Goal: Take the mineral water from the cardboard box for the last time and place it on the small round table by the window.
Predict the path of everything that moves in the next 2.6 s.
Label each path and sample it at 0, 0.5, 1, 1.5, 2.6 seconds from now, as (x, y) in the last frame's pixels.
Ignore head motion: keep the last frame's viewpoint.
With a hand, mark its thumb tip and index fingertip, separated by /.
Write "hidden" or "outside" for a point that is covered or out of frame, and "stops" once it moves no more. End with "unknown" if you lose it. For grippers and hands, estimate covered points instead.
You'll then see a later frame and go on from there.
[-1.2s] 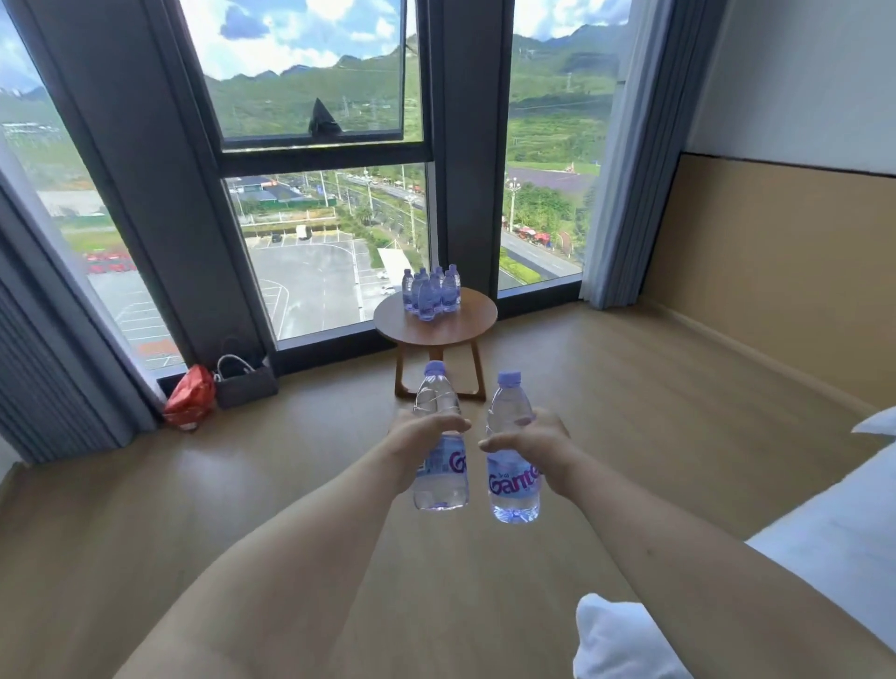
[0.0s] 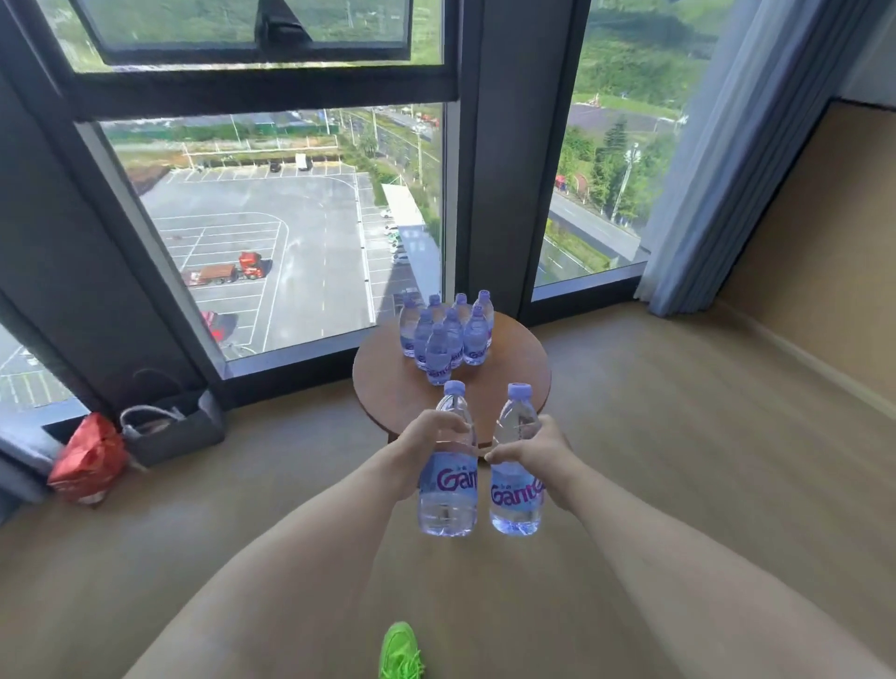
clear water bottle with blue cap: (449, 462) (430, 373) (448, 351) (452, 360) (456, 352)
clear water bottle with blue cap: (517, 462) (479, 380) (481, 346) (471, 344) (468, 342)
left hand: (468, 433)/(469, 440) (459, 359)/(443, 351) (457, 357)/(451, 342) (459, 367)/(452, 351) (463, 353)/(452, 338)
right hand: (483, 457)/(517, 432) (453, 357)/(485, 367) (465, 353)/(480, 337) stops

